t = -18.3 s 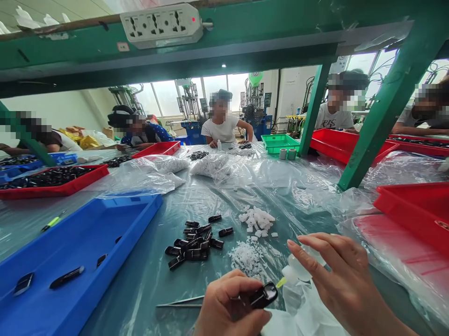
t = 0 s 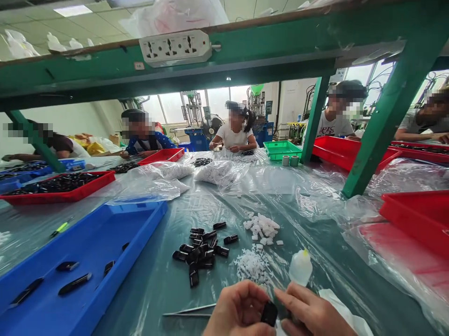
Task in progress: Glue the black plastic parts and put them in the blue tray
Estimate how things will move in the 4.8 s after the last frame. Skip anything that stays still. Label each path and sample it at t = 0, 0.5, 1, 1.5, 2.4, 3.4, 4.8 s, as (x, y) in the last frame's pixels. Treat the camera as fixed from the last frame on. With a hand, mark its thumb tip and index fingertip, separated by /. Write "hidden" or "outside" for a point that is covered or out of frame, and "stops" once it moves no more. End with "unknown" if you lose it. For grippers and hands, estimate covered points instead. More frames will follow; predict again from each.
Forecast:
white glue bottle with yellow nozzle: (300, 268) (301, 269) (307, 271) (304, 277) (308, 283) (313, 291) (297, 304)
black plastic part: (269, 314) (264, 305) (271, 313) (274, 319) (278, 323) (282, 329) outside
left hand: (281, 335)/(268, 305) (281, 329)/(267, 302) outside/(282, 316) outside/(285, 327) outside outside outside

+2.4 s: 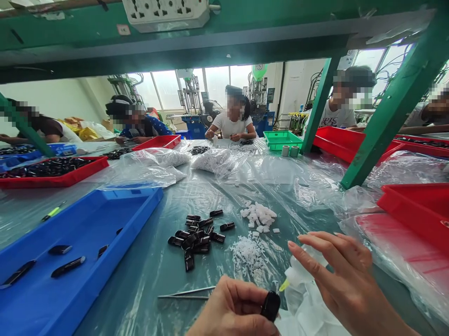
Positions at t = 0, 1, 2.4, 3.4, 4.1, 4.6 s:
white glue bottle with yellow nozzle: (302, 269) (306, 276) (295, 295) (297, 284) stops
black plastic part: (270, 306) (274, 311) outside outside outside outside
left hand: outside/(284, 326) outside/(286, 324) outside outside outside outside
right hand: (319, 259)/(290, 249) (328, 272)/(293, 256) unknown

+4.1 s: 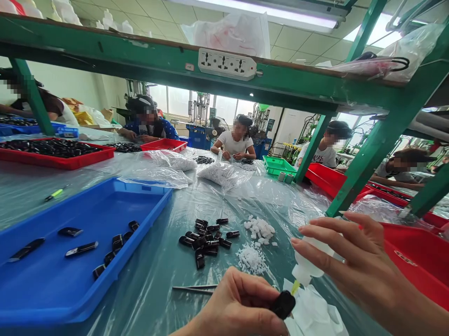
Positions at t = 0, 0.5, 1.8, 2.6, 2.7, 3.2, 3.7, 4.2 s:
white glue bottle with yellow nozzle: (311, 259) (310, 261) (310, 265) (299, 268) (295, 267) (287, 264) stops
black plastic part: (283, 304) (283, 304) (280, 297) (276, 296) (272, 294) (266, 281) (248, 271) (260, 288)
left hand: outside/(293, 314) outside/(296, 317) (287, 323)/(288, 311) (282, 324)/(286, 312) (278, 318)/(282, 310) (274, 297)/(269, 286) (261, 278)/(255, 275) (273, 299)/(263, 294)
right hand: (323, 257)/(295, 246) (320, 256)/(295, 247) (325, 264)/(298, 250) (317, 259)/(290, 252) (310, 263)/(284, 253) (281, 270)/(276, 255) (283, 275)/(282, 249) (280, 291)/(272, 298)

